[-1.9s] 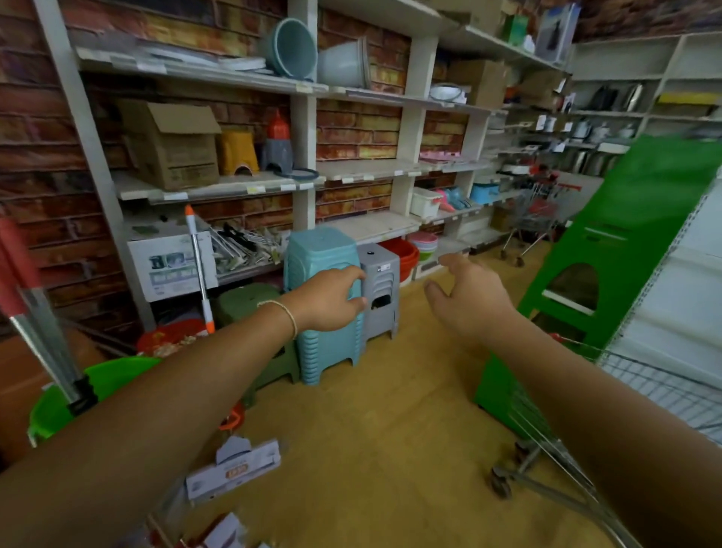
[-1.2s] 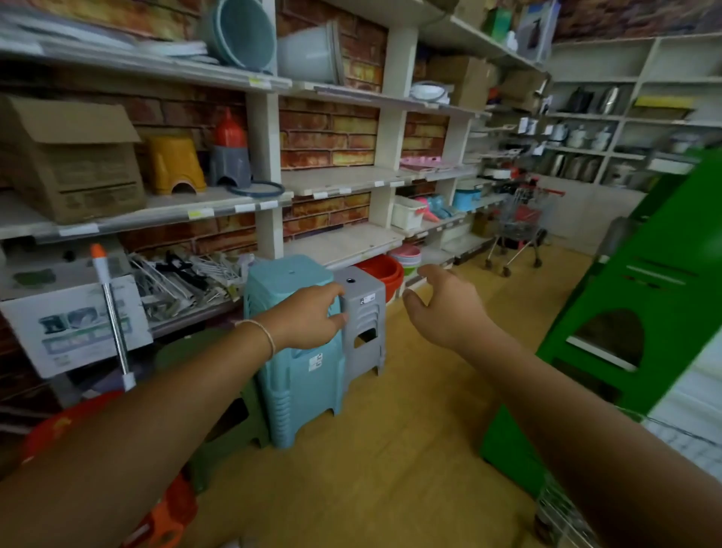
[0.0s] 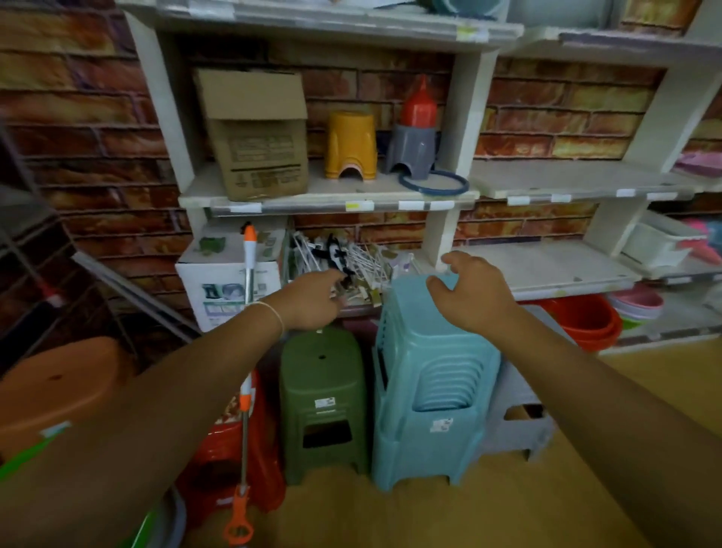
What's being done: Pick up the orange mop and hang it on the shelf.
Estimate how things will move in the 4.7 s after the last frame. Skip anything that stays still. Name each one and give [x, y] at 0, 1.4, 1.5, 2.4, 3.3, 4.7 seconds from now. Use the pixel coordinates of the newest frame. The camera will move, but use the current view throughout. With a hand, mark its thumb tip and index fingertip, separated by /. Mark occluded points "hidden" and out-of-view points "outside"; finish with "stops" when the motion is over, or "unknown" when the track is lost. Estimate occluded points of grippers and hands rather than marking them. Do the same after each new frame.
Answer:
orange-tipped flat mop: [246, 393] [243, 380] [241, 381] [247, 488] hidden hidden
left hand: [346, 298]/[344, 275] [238, 305]/[228, 303] [237, 311]/[227, 309] [207, 428]/[210, 418] unknown
right hand: [429, 278]/[442, 260] [235, 271]/[241, 280] [231, 272]/[236, 280] [141, 409]/[165, 400] unknown

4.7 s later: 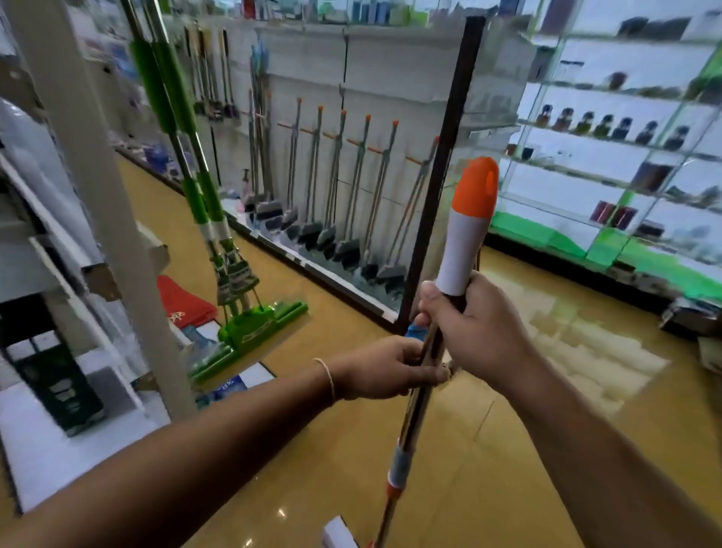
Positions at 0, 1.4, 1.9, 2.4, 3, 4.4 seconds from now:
orange-tipped flat mop: [399, 468] [413, 208] [357, 174] [325, 159] [290, 134] [198, 112]
left hand: [447, 373]/[438, 376] [420, 187]/[414, 196] [366, 156]/[364, 163] [325, 141]/[322, 150] [274, 115]/[271, 123] [161, 82]/[156, 96]
right hand: [424, 279]/[428, 289] [402, 151]/[404, 157] [353, 125]/[354, 132] [312, 115]/[311, 117] [266, 84]/[260, 90] [153, 31]/[141, 40]

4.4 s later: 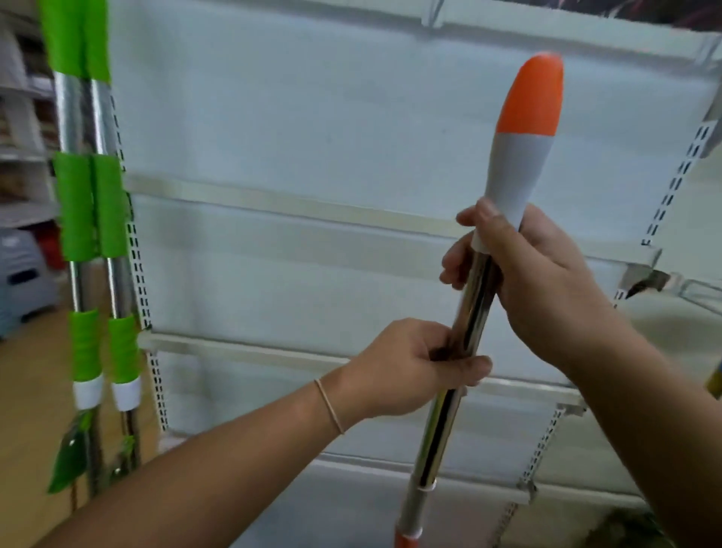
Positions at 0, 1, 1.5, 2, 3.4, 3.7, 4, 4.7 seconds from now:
orange-tipped flat mop: [417, 497] [420, 277] [423, 254] [425, 263] [392, 330] [388, 332] [379, 333] [390, 338]
left hand: [490, 359]/[467, 374] [463, 141]/[459, 141] [466, 88]/[477, 91] [458, 121]/[464, 127] [424, 157]/[426, 173] [424, 158]/[426, 172] [423, 164]/[423, 172] [414, 186]/[419, 185]
right hand: [477, 205]/[457, 227] [434, 7]/[449, 59] outside [435, 7]/[456, 32] [410, 76]/[423, 94] [411, 82]/[419, 105] [410, 93]/[417, 114] [403, 114]/[412, 126]

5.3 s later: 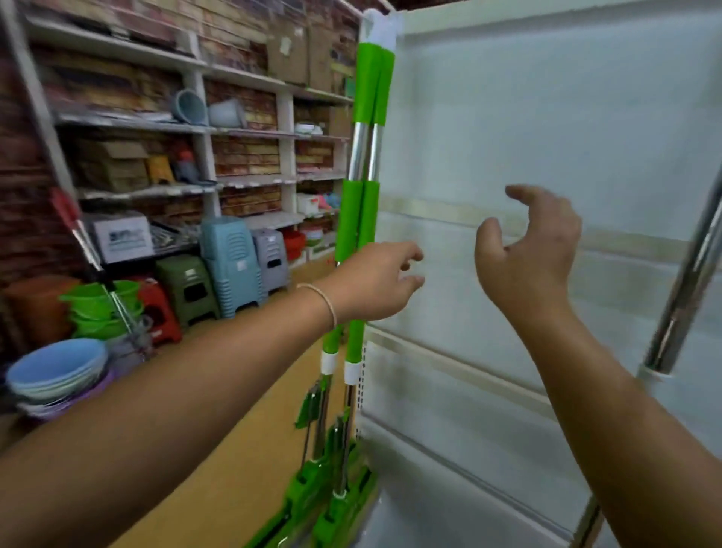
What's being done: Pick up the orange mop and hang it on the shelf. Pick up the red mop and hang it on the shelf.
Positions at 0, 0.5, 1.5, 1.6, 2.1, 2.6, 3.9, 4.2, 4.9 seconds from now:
left hand: [424, 275]/[421, 256] [100, 275]/[111, 271] outside [22, 241]/[20, 239] [115, 234]/[115, 232] [162, 211]/[165, 209] [108, 225]/[106, 227] [88, 234]/[84, 234] [83, 246]/[74, 243]
right hand: [493, 225]/[506, 196] [193, 268]/[209, 246] [62, 247]/[79, 237] [76, 245]/[91, 234] [141, 238]/[156, 228] [182, 216]/[196, 210] [146, 214]/[148, 215] [122, 222]/[123, 222] [81, 236]/[81, 237]

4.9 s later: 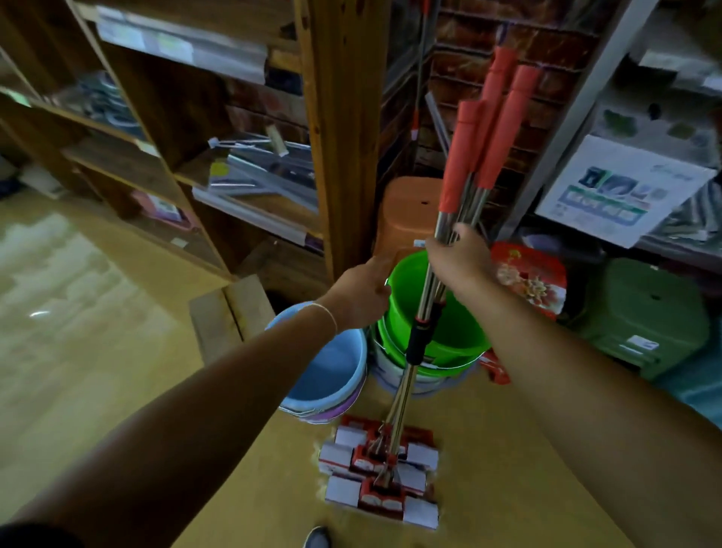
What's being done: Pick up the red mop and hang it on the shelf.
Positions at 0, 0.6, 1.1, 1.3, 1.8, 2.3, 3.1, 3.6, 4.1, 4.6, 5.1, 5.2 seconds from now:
red-handled sponge mop: [419, 342] [426, 382] [424, 418] [414, 441] outside outside hidden hidden hidden hidden hidden hidden
left hand: [386, 287]/[392, 254] [453, 342]/[447, 335] [471, 388]/[457, 373] [439, 424]/[450, 422] outside/[267, 539] unknown
right hand: [429, 237]/[444, 226] [450, 278]/[453, 281] [447, 336]/[447, 343] [425, 381]/[426, 383] outside unknown

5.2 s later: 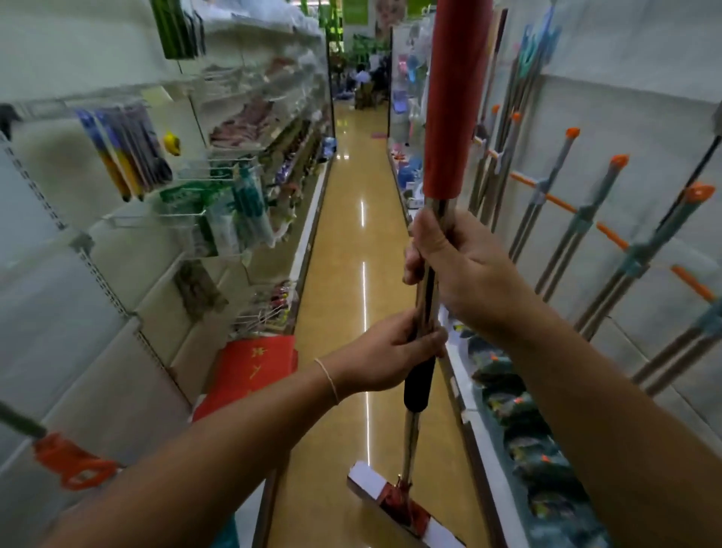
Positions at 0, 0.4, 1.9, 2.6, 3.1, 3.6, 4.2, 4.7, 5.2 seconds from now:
red-handled sponge mop: [419, 384] [343, 269] [175, 161] [134, 142] [109, 90] [113, 68] [99, 112] [74, 153] [57, 161]
left hand: [443, 333]/[446, 336] [370, 239]/[368, 244] [144, 134]/[151, 138] [66, 45]/[58, 47] [52, 7]/[38, 1] outside [16, 1]/[12, 0] outside outside
right hand: [416, 213]/[406, 239] [342, 139]/[327, 149] [101, 43]/[93, 58] outside outside outside outside outside outside

